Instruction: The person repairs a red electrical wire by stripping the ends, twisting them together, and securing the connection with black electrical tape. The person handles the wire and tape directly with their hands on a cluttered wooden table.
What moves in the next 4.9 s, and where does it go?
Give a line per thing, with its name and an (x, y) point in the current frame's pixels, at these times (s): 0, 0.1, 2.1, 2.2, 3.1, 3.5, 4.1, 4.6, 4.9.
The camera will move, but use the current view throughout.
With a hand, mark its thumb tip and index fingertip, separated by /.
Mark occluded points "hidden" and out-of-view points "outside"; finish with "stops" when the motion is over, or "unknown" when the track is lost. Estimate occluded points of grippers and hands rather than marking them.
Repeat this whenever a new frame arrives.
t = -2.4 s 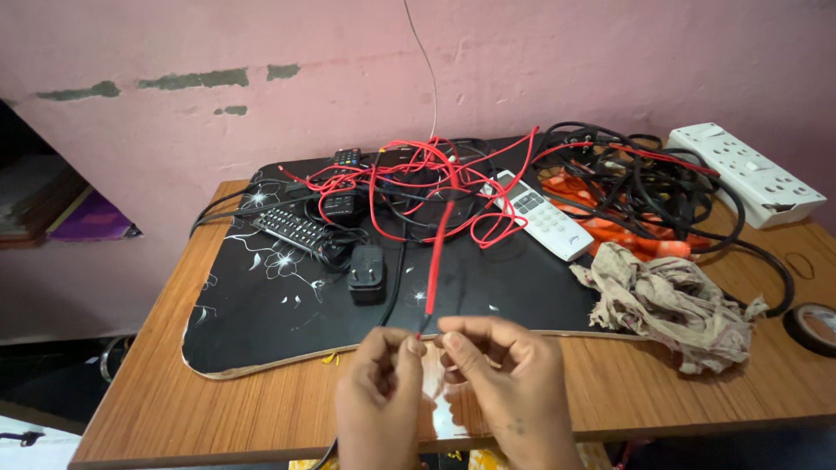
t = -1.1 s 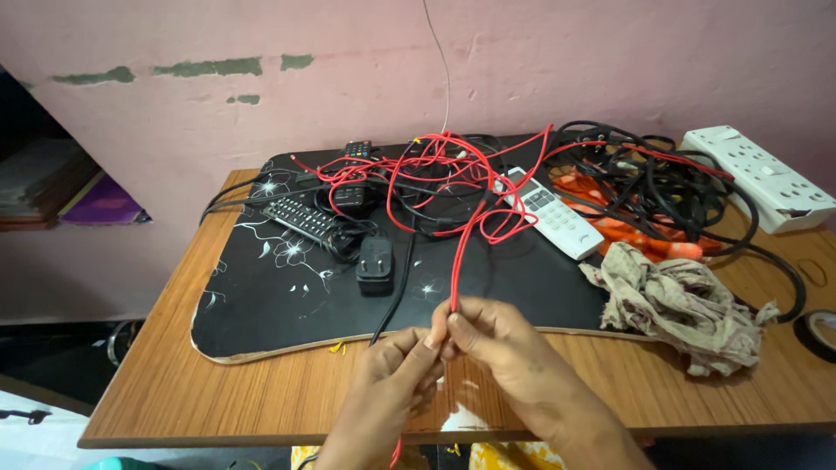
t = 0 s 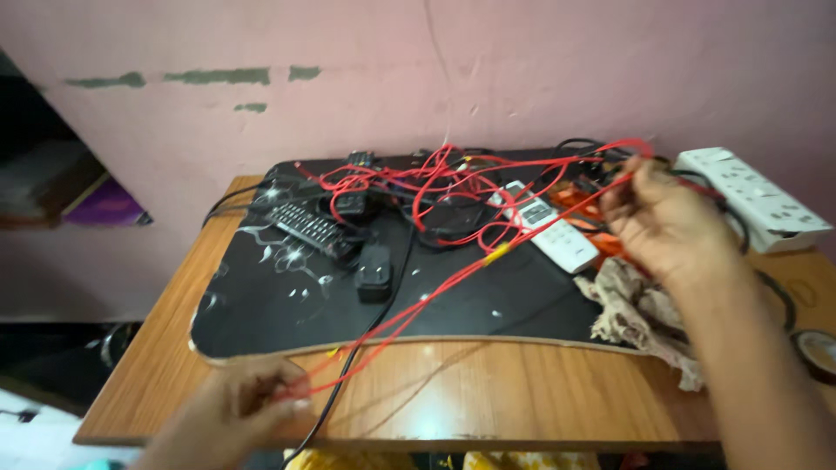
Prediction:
red electrical wire: (549, 225) (517, 242) (457, 259) (481, 263) (531, 258) (504, 257) (484, 205) (494, 209) (504, 215)
yellow tape strip: hidden hidden (448, 263) (448, 263) (474, 256) (485, 253) (455, 226) (471, 222) (471, 228)
left hand: (299, 396)/(301, 391) (236, 384)/(231, 390) (221, 249)/(228, 226) (322, 262)/(320, 239) (485, 277)/(477, 274) (476, 266)/(479, 258) (450, 244)/(443, 230) (451, 246)/(447, 235) (454, 246)/(455, 237)
right hand: (654, 164)/(647, 164) (673, 159)/(666, 163) unknown

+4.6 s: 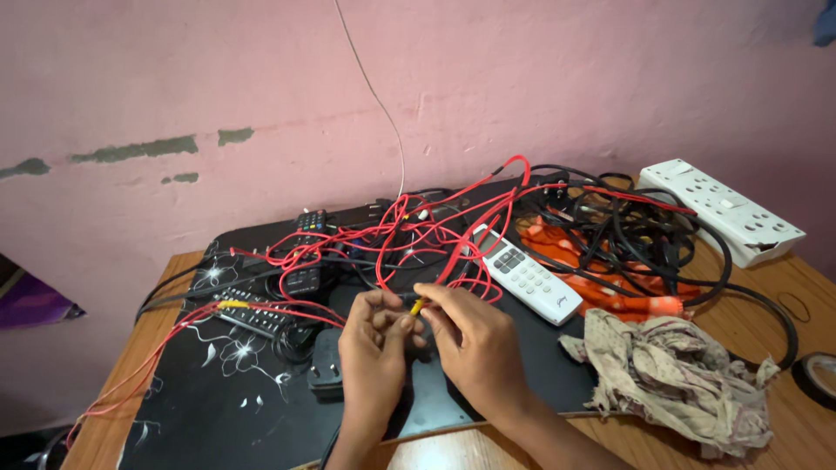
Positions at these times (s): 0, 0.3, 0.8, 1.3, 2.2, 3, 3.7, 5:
red electrical wire: (447, 272) (459, 278) (449, 282) (434, 281) (440, 292) (442, 294) (454, 266) (440, 284)
yellow tape strip: (418, 305) (418, 315) (407, 319) (404, 310) (406, 317) (417, 323) (412, 304) (394, 327)
left hand: (407, 317)/(400, 305) (410, 320)/(409, 309) (396, 318)/(398, 320) (388, 312)/(394, 317) (399, 319)/(401, 321) (417, 330)/(423, 326) (410, 326)/(409, 307) (390, 323)/(394, 321)
right hand: (425, 310)/(425, 295) (430, 310)/(433, 305) (430, 328)/(424, 316) (424, 319)/(427, 308) (419, 316)/(421, 318) (431, 308)/(426, 311) (431, 309)/(425, 287) (425, 340)/(407, 328)

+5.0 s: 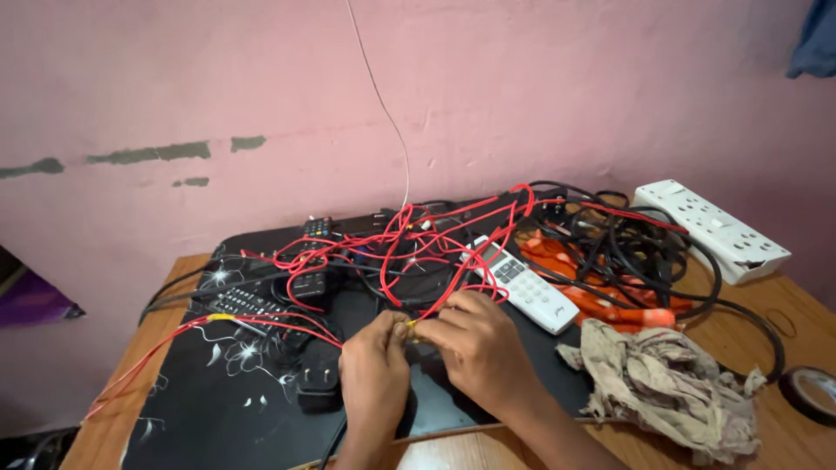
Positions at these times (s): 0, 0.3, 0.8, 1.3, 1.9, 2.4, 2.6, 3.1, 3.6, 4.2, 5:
red electrical wire: (451, 287) (433, 291) (408, 271) (420, 281) (391, 283) (386, 291) (387, 286) (390, 278) (451, 313) (458, 295) (383, 284)
yellow tape strip: (411, 324) (402, 316) (392, 305) (402, 312) (406, 312) (409, 312) (411, 312) (416, 318) (421, 324) (429, 313) (433, 323)
left hand: (401, 324)/(405, 322) (395, 320)/(405, 325) (388, 315)/(399, 330) (393, 314)/(401, 333) (421, 331)/(422, 321) (422, 337)/(419, 330) (405, 323)/(401, 311) (408, 337)/(414, 311) (399, 340)/(409, 326) (409, 323)/(413, 336) (417, 332)/(417, 323)
right hand: (437, 339)/(420, 327) (443, 338)/(415, 318) (450, 332)/(403, 304) (437, 336)/(408, 311) (425, 297)/(433, 297) (418, 321)/(434, 333) (411, 302)/(423, 300) (412, 340)/(424, 332) (445, 348)/(440, 337) (449, 330)/(443, 319) (430, 311)/(447, 328)

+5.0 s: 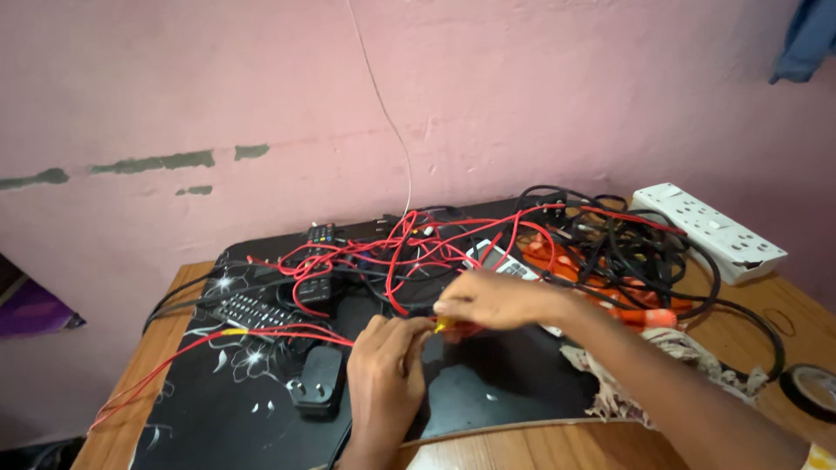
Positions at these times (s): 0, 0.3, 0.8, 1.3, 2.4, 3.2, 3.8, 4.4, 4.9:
red electrical wire: (392, 287) (394, 286) (455, 301) (464, 305) (461, 317) (445, 320) (455, 303) stops
black electrical tape roll: (811, 392) (811, 392) (811, 392) (811, 392) (772, 359) (473, 338) (433, 340) (445, 342) (446, 343)
yellow tape strip: (440, 325) (433, 316) (401, 415) (464, 383) (446, 380) stops
left hand: (426, 333)/(426, 324) (417, 334)/(421, 320) (409, 333)/(406, 327) (413, 321)/(412, 320) (415, 337)/(424, 326) (408, 334)/(406, 327) (403, 327)/(405, 321) (420, 333)/(417, 327) (423, 340)/(416, 328)
right hand: (437, 314)/(454, 330) (439, 308)/(447, 309) (408, 396)/(417, 390) (467, 393)/(482, 388) (758, 355)/(752, 344) (504, 354)/(501, 333) (449, 351)/(443, 338) (456, 351)/(456, 338) (451, 355)/(456, 343)

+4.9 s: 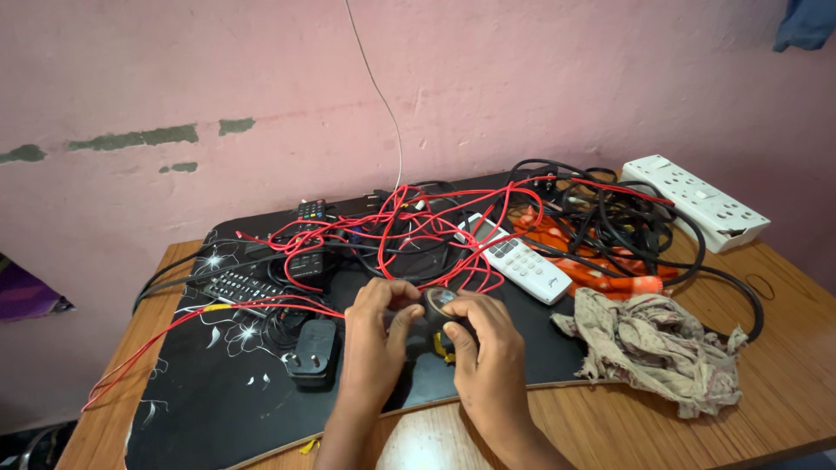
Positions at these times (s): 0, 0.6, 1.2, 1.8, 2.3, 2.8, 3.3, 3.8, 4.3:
left hand: (418, 307)/(410, 295) (410, 305)/(404, 303) (412, 305)/(411, 299) (416, 308)/(409, 300) (403, 295)/(402, 288) (416, 307)/(411, 300) (416, 308)/(409, 298) (410, 309)/(406, 305) (408, 306)/(409, 298)

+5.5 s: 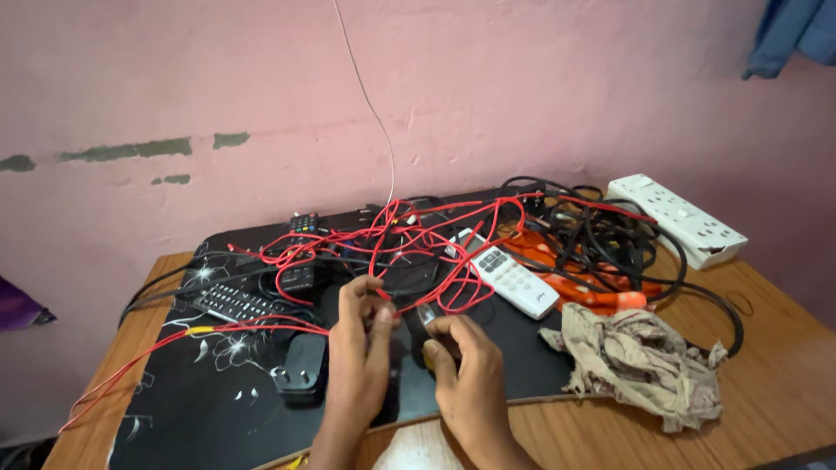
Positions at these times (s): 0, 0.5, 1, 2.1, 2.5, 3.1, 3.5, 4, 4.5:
red electrical wire: (438, 290) (437, 287) (439, 298) (453, 313) (467, 304) (473, 305) (465, 314) (441, 311) (421, 314)
black electrical tape roll: (426, 322) (413, 323) (413, 336) (407, 317) (425, 326) (443, 391) (445, 392) (409, 365) (389, 351)
left hand: (388, 311)/(383, 290) (399, 316)/(395, 304) (392, 319)/(393, 315) (406, 344)/(388, 307) (409, 347)/(391, 323) (412, 357)/(426, 352) (420, 361)/(418, 357) (384, 339)/(392, 330) (377, 358)/(385, 337)
right hand: (429, 343)/(432, 331) (421, 340)/(424, 334) (417, 349)/(423, 338) (422, 344)/(423, 330) (451, 327)/(428, 301) (461, 318)/(443, 348) (445, 326)/(424, 330) (405, 403)/(408, 388) (386, 363)/(391, 343)

